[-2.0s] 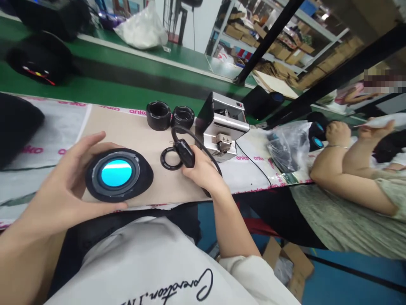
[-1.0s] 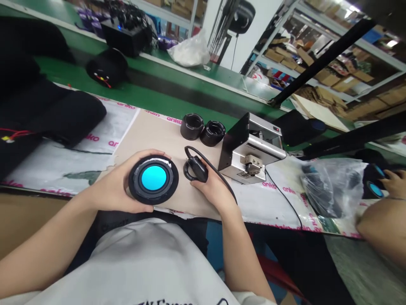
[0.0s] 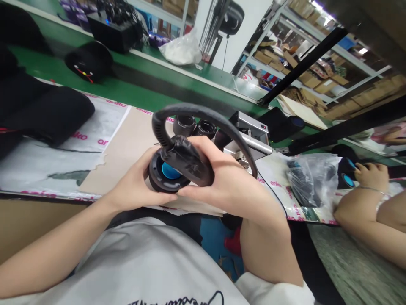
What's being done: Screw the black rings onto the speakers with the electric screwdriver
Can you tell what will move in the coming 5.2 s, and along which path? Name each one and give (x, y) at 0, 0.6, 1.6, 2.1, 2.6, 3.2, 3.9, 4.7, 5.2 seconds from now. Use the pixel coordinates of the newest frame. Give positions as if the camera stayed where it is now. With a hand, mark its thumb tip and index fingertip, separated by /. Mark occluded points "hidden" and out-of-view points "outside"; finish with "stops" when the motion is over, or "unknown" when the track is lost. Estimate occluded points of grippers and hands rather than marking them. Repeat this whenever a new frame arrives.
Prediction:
black cylindrical speaker with blue end: (167, 171) (174, 171) (174, 172) (174, 173) (176, 173) stops
black plastic ring: (170, 168) (176, 169) (188, 162) (180, 168) (182, 169) (182, 170) (197, 182) (180, 171) (180, 168)
black corded electric screwdriver: (192, 163) (205, 169) (229, 167) (215, 170) (218, 169) (219, 171) (240, 170) (213, 174) (221, 173)
left hand: (180, 193)/(176, 152) (187, 191)/(173, 149) (186, 191)/(172, 150) (186, 196)/(170, 141) (186, 198)/(176, 144) (185, 197)/(177, 149) (184, 195)/(172, 143) (189, 195)/(173, 145) (186, 196)/(158, 140)
right hand: (182, 186)/(171, 150) (176, 194)/(192, 147) (182, 188)/(207, 147) (179, 193)/(201, 146) (183, 196)/(203, 147) (185, 196)/(202, 148) (206, 175)/(215, 165) (177, 188)/(205, 162) (180, 192)/(201, 157)

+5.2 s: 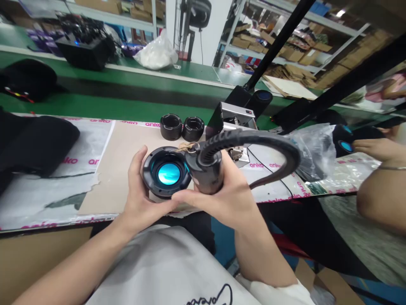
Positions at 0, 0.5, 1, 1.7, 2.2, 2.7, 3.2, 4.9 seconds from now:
black cylindrical speaker with blue end: (166, 175) (167, 177) (164, 177) (166, 175) (176, 173) (204, 170) stops
black plastic ring: (167, 172) (168, 176) (165, 176) (166, 175) (172, 172) (202, 168) (203, 168) (206, 167)
black corded electric screwdriver: (206, 169) (203, 168) (198, 166) (198, 170) (397, 140) (309, 100) (322, 107) (343, 80)
left hand: (182, 198)/(141, 149) (186, 201)/(151, 145) (186, 213)/(163, 145) (184, 202)/(170, 153) (184, 186)/(180, 149) (212, 185)/(208, 149) (213, 184)/(210, 148) (216, 181)/(207, 149)
right hand: (169, 197)/(184, 158) (175, 197)/(180, 155) (175, 194)/(181, 165) (171, 196)/(178, 156) outside/(381, 125) (268, 98)/(279, 103) (316, 93)/(281, 117) unknown

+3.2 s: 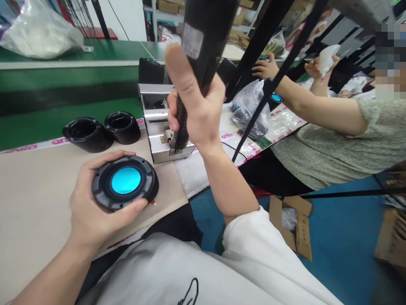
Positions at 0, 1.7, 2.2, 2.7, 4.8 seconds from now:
black corded electric screwdriver: (200, 59) hidden (194, 26) (223, 54) hidden

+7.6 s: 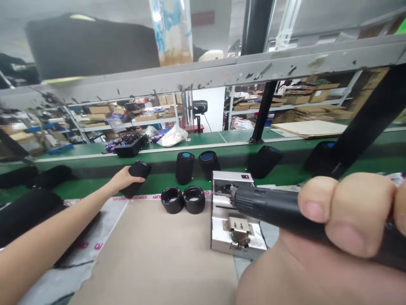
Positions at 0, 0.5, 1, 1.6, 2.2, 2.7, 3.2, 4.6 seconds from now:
black cylindrical speaker with blue end: (136, 177) (99, 182) stops
black corded electric screwdriver: hidden hidden (267, 166) (157, 207) (159, 225) (175, 283) outside (168, 273)
black cylindrical speaker with blue end: (185, 167) (185, 167) (123, 190) (73, 251) (23, 257) (39, 255) (57, 259) (77, 282)
black plastic ring: (171, 196) (171, 196) (171, 196) (168, 199) (165, 203) (177, 236) (174, 248) (155, 245)
short stack of black rings: (173, 203) (173, 203) (173, 203) (169, 206) (164, 209) (172, 246) (169, 258) (162, 254)
left hand: (144, 174)/(138, 171) (186, 162)/(180, 149) (132, 188)/(116, 167) (119, 249)/(102, 220) (91, 253)/(49, 233) (98, 252)/(62, 227) (114, 249)/(91, 220) (117, 296)/(116, 233)

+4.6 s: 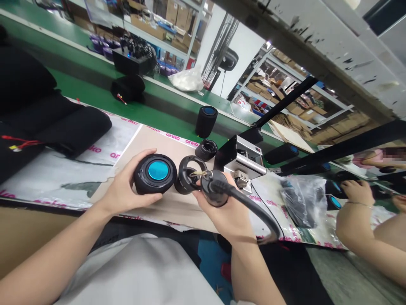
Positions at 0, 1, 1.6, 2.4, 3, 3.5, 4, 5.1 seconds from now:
black corded electric screwdriver: (214, 188) (191, 185) (201, 190) (252, 206) (189, 213) (188, 205) (205, 181) (189, 185)
black cylindrical speaker with blue end: (155, 175) (155, 178) (157, 178) (160, 182) (163, 186) (163, 184) (164, 182) (159, 183)
black plastic ring: (192, 170) (167, 171) (175, 170) (221, 184) (166, 186) (166, 182) (173, 174) (163, 181)
left hand: (162, 192)/(154, 151) (162, 202)/(154, 150) (166, 197)/(151, 150) unknown
right hand: (195, 194)/(200, 182) (180, 194)/(178, 179) (178, 195)/(186, 179) (218, 203)/(231, 196) (186, 204)/(181, 197) (159, 215)/(182, 189) (170, 198)/(189, 158) (162, 205)/(172, 166)

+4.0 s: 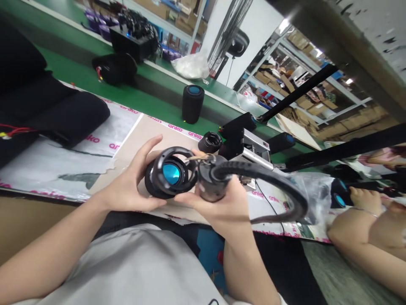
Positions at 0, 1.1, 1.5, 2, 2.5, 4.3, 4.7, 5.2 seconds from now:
black corded electric screwdriver: (211, 178) (193, 181) (198, 179) (196, 180) (194, 175) (189, 198) (254, 198) (283, 212)
black cylindrical speaker with blue end: (166, 176) (160, 178) (165, 176) (165, 176) (163, 176) (151, 165) (176, 173) (205, 185)
black plastic ring: (176, 169) (165, 176) (168, 175) (168, 174) (166, 175) (144, 161) (176, 173) (205, 185)
left hand: (166, 200)/(162, 136) (161, 203)/(172, 146) (163, 197)/(171, 145) (163, 199)/(171, 145) (175, 215)/(172, 153) (151, 183)/(156, 138) (181, 191)/(183, 154) (203, 214)/(212, 166)
right hand: (173, 194)/(194, 152) (164, 201)/(175, 160) (167, 200)/(179, 156) (163, 199)/(178, 161) (165, 200)/(177, 162) (185, 213)/(179, 186) (239, 184)/(240, 182) (250, 200)/(264, 198)

